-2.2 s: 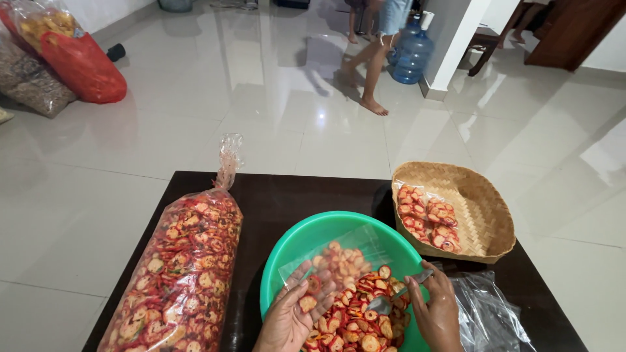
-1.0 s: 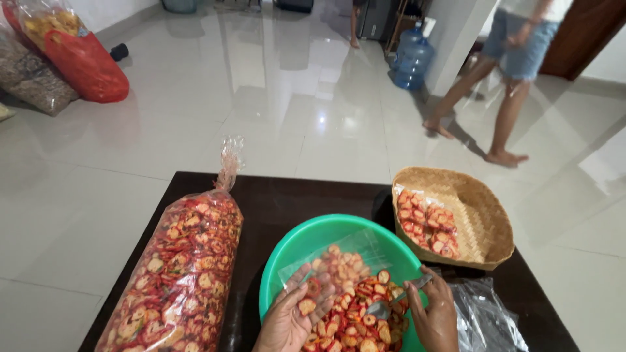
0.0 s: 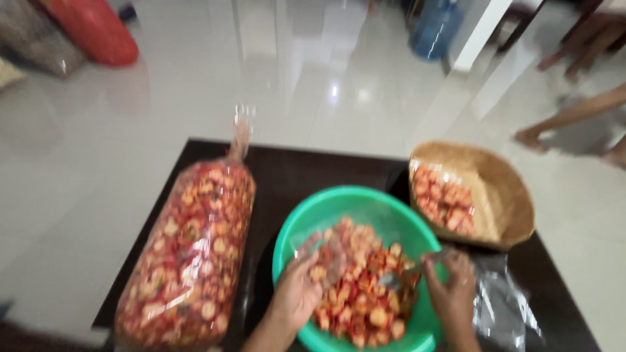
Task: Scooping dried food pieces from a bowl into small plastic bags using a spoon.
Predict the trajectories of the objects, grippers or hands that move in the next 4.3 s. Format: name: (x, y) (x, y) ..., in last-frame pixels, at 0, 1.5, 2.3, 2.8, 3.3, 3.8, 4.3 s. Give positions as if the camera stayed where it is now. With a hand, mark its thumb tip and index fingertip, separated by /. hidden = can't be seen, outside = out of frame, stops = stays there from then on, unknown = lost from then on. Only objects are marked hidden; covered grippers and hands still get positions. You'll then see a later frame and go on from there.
metal spoon: (411, 271) (401, 233) (456, 227) (433, 220) (376, 220) (460, 227) (426, 246)
small clear plastic bag: (340, 243) (334, 232) (335, 233) (341, 239) (336, 240) (337, 232) (341, 232)
left hand: (314, 256)/(319, 237) (305, 246)/(307, 227) (306, 250)/(307, 227) (313, 254)/(316, 231) (312, 253)/(321, 233) (309, 249)/(314, 228) (311, 249)/(316, 228)
right hand: (424, 263)/(429, 266) (414, 223)/(409, 227) (482, 219)/(475, 222) (454, 207)/(450, 210) (389, 216)/(387, 214) (479, 221)/(479, 222) (436, 240)/(437, 241)

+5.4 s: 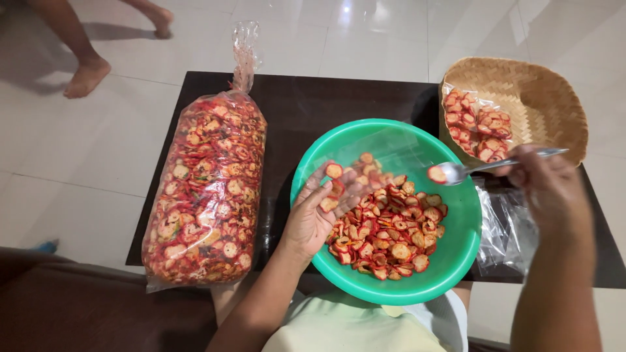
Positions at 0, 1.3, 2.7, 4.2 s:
metal spoon: (497, 164) (384, 158) (428, 167) (521, 147)
small clear plastic bag: (362, 168) (352, 175) (353, 167) (361, 173)
right hand: (525, 152)/(516, 157) (402, 147)/(395, 146) (441, 153)/(437, 158) (561, 126)/(552, 132)

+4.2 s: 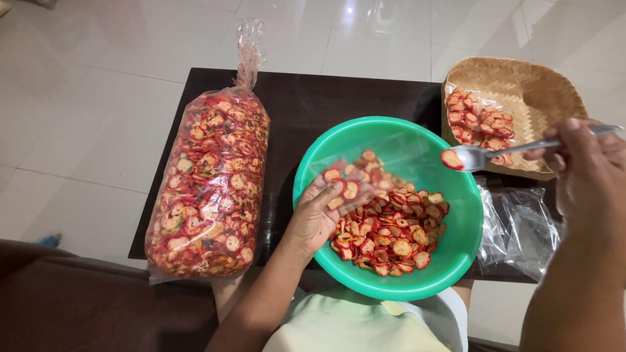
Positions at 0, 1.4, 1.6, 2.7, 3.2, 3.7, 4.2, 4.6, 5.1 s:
metal spoon: (528, 146) (480, 142) (517, 168) (455, 188) (445, 182) (439, 183) (451, 182) (544, 167) (472, 159)
small clear plastic bag: (367, 170) (375, 176) (361, 163) (365, 151) (368, 153) (370, 157) (369, 160) (380, 169) (387, 180)
left hand: (337, 186)/(342, 163) (351, 190)/(362, 171) (332, 179)/(335, 162) (339, 188)/(339, 175) (344, 184)/(339, 170) (347, 185)/(340, 173) (346, 186)/(343, 171) (351, 191)/(351, 173) (357, 198)/(359, 173)
right hand: (569, 125)/(559, 132) (511, 127)/(504, 127) (571, 167)/(560, 169) (474, 195)/(474, 193) (463, 173)/(459, 177) (452, 175)/(446, 179) (480, 171)/(466, 176) (603, 158)/(593, 160) (498, 142)/(488, 146)

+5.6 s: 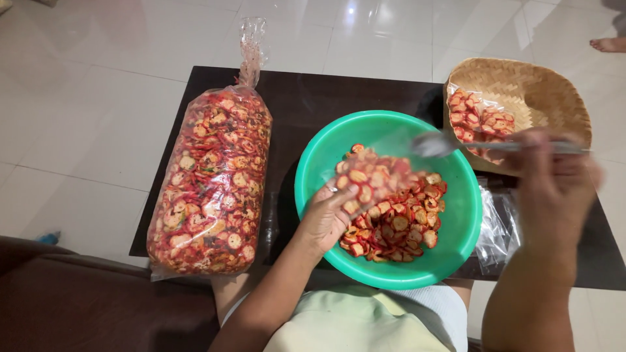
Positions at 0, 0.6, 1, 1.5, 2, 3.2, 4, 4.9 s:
metal spoon: (497, 146) (449, 159) (435, 167) (436, 163) (434, 165) (431, 167) (509, 142) (509, 113)
small clear plastic bag: (379, 170) (371, 158) (372, 157) (372, 157) (372, 157) (362, 154) (376, 166) (370, 157)
left hand: (353, 189)/(353, 173) (346, 184)/(344, 168) (347, 182)/(343, 166) (347, 182)/(342, 166) (348, 181)/(343, 166) (344, 178)/(338, 164) (351, 189)/(349, 175) (331, 178)/(344, 168)
right hand: (532, 136)/(525, 138) (463, 155)/(462, 155) (453, 156)/(447, 159) (454, 154)/(449, 157) (449, 155)/(446, 158) (454, 152)/(445, 160) (549, 124)/(538, 130) (553, 92)/(544, 92)

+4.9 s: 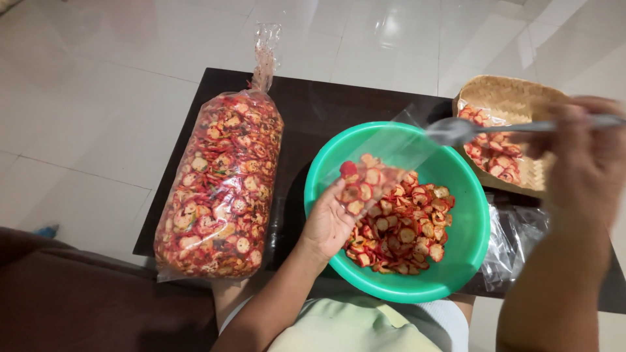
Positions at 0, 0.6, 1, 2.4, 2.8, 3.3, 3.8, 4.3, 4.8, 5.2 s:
metal spoon: (523, 127) (459, 198) (415, 208) (354, 255) (361, 247) (418, 229) (430, 169) (432, 150) (429, 150) (425, 149)
small clear plastic bag: (381, 164) (364, 149) (362, 147) (263, 187) (283, 186) (361, 184) (363, 158) (362, 148) (373, 146) (371, 143)
left hand: (341, 183)/(354, 174) (350, 189)/(346, 171) (345, 184)/(339, 170) (252, 226)/(254, 212) (270, 221)/(272, 210) (348, 204)/(343, 197) (354, 174)/(348, 169) (355, 166)/(346, 165) stops
right hand: (569, 108)/(560, 108) (464, 203)/(468, 201) (434, 227)/(428, 218) (356, 271)/(357, 261) (366, 260)/(366, 251) (434, 216)/(429, 218) (449, 151)/(443, 148) (455, 127)/(445, 132) (452, 128)/(441, 138) (445, 135)/(436, 136)

